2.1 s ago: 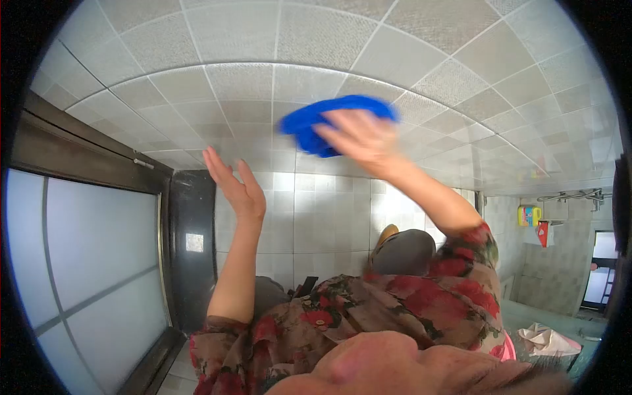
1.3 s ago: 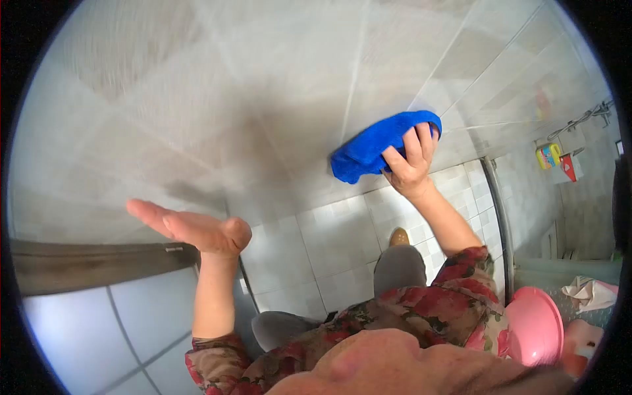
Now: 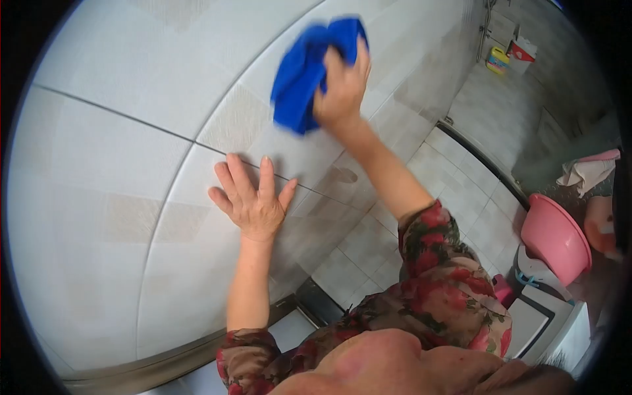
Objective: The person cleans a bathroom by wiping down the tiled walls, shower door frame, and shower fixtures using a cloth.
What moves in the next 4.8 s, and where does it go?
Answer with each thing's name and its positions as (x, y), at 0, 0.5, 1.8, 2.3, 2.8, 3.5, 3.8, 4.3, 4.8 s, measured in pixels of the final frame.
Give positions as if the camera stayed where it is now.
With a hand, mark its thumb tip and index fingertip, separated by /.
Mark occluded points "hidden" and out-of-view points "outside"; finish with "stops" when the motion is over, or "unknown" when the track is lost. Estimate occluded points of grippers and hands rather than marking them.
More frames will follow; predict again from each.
blue cleaning cloth: (311, 71) (307, 29) (385, 48) (372, 155) (381, 152) (413, 108) (361, 196) (398, 159) (396, 169)
left hand: (295, 179)/(267, 155) (299, 176)/(272, 149) (310, 138)/(288, 109) (315, 139)/(289, 108) (371, 132)/(364, 103) (375, 132)/(363, 109) (377, 136)/(370, 110) (393, 129)/(390, 108) (390, 133)/(390, 113)
right hand: (308, 77)/(317, 52) (308, 45)/(308, 32) (364, 62)/(377, 62) (385, 144)/(387, 146) (373, 149)/(383, 153) (408, 107)/(415, 110) (367, 187)/(366, 194) (401, 155)/(401, 160) (405, 160)/(403, 167)

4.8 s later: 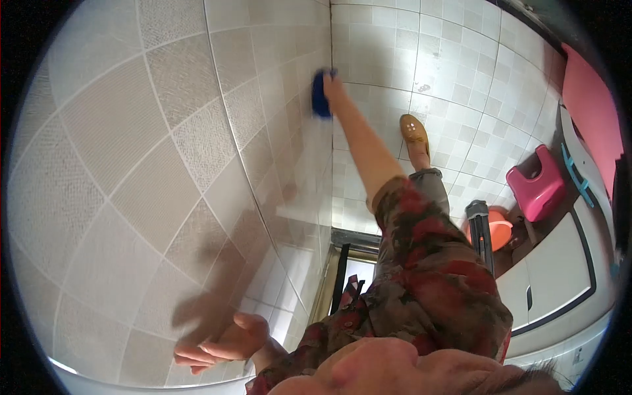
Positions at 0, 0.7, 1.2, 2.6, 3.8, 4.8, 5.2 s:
blue cleaning cloth: (321, 92) (200, 2) (58, 126) hidden hidden (132, 313) outside
left hand: (230, 323)/(191, 346) (238, 300)/(208, 311) unknown
right hand: (322, 71)/(328, 75) (181, 3)/outside (49, 180)/(83, 113) unknown

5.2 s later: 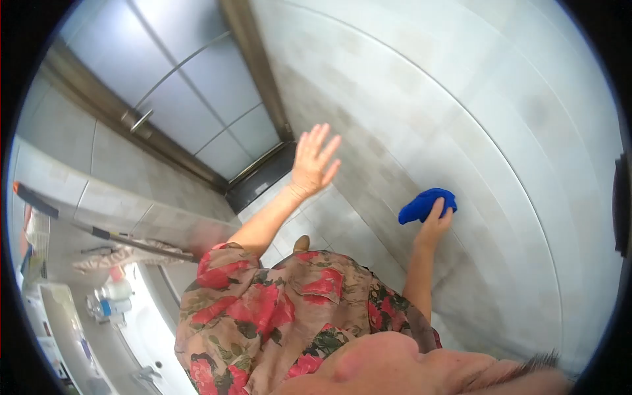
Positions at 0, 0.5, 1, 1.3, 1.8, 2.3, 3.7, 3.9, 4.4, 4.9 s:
blue cleaning cloth: (426, 205) (391, 167) (393, 169) (396, 169) (378, 205) (397, 233) (328, 163) (325, 160) (236, 149) (205, 148)
frosted glass door with brown frame: (180, 74) (185, 95) (184, 87) (184, 88) (204, 92) (234, 108) (350, 61) stops
left hand: (338, 164)/(340, 140) (152, 109)/(148, 118) (159, 117)/(154, 125) (159, 124)/(155, 132) (214, 141)/(202, 118) (201, 110)/(160, 98) (299, 112)/(287, 78) (237, 146)/(223, 127) (210, 157)/(202, 150) (177, 160)/(165, 154)
right hand: (441, 199)/(439, 198) (406, 155)/(413, 170) (408, 160)/(416, 166) (409, 162)/(415, 167) (392, 196)/(389, 193) (411, 224)/(407, 225) (328, 156)/(333, 148) (324, 151)/(331, 146) (234, 143)/(241, 140) (203, 142)/(205, 141)

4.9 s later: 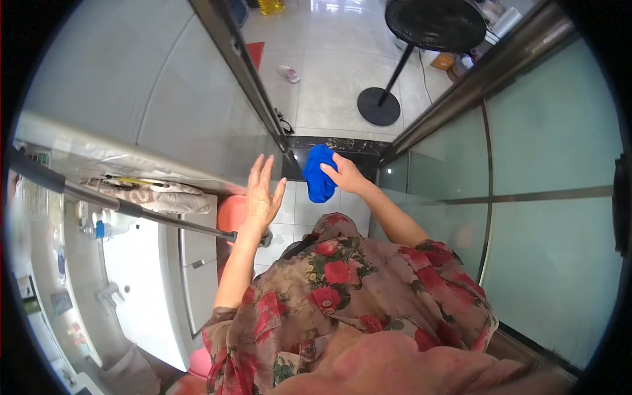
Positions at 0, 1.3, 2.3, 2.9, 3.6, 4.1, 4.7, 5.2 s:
blue cleaning cloth: (319, 173) (247, 175) (239, 176) (239, 176) (232, 138) (230, 108) (231, 84) (229, 93)
left hand: (281, 180)/(268, 156) (174, 145)/(163, 126) (178, 138)/(166, 119) (222, 157)/(223, 150) (218, 153)/(219, 148) (216, 153)/(219, 148) (217, 156)/(219, 150) (217, 159)/(218, 153)
right hand: (322, 166)/(323, 158) (241, 181)/(246, 177) (235, 173)/(242, 164) (232, 176)/(239, 166) (226, 155)/(232, 132) (221, 127)/(227, 109) (228, 103)/(232, 86) (227, 106)/(230, 86)

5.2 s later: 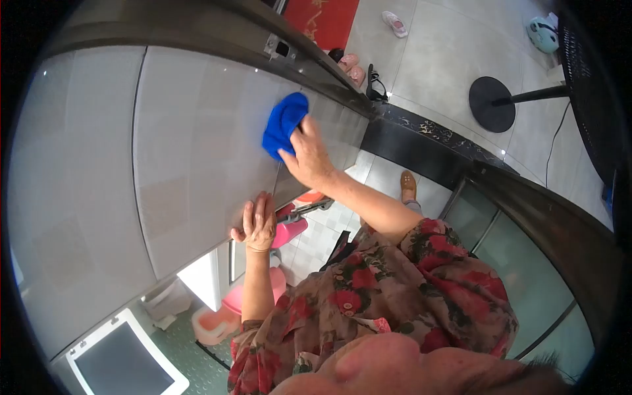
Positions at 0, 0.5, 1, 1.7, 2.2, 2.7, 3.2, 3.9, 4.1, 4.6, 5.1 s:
blue cleaning cloth: (284, 124) (293, 100) (215, 134) outside outside (260, 29) (141, 291) (299, 142) (331, 133) (349, 128) (347, 166)
left hand: (266, 204)/(269, 198) (269, 206)/(271, 201) (269, 212)/(272, 205) (271, 211)/(270, 202) (269, 211)/(269, 204) (269, 213)/(267, 206) (282, 209)/(279, 195) (316, 193)/(316, 185) (323, 185)/(326, 176) (325, 173)/(329, 168) (326, 175)/(328, 168)
right hand: (281, 145)/(285, 113) (284, 121)/(291, 98) (216, 171)/(216, 140) outside unknown

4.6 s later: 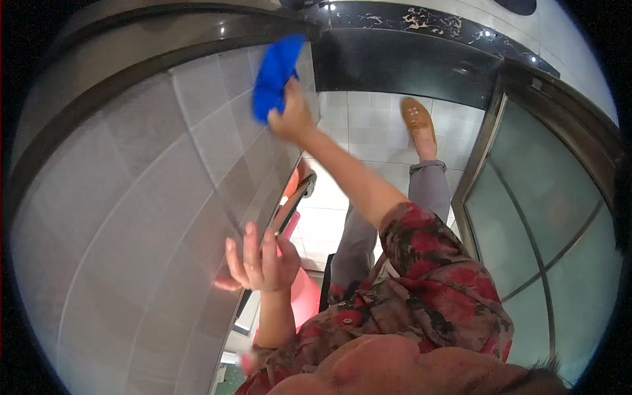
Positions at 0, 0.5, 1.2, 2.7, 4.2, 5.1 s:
blue cleaning cloth: (276, 78) (310, 131) (278, 188) outside hidden (175, 384)
left hand: (267, 236)/(267, 228) (270, 239)/(264, 231) (297, 275)/(280, 258) outside unknown
right hand: (268, 108)/(281, 76) (301, 133)/(309, 126) (259, 236)/(261, 210) outside unknown

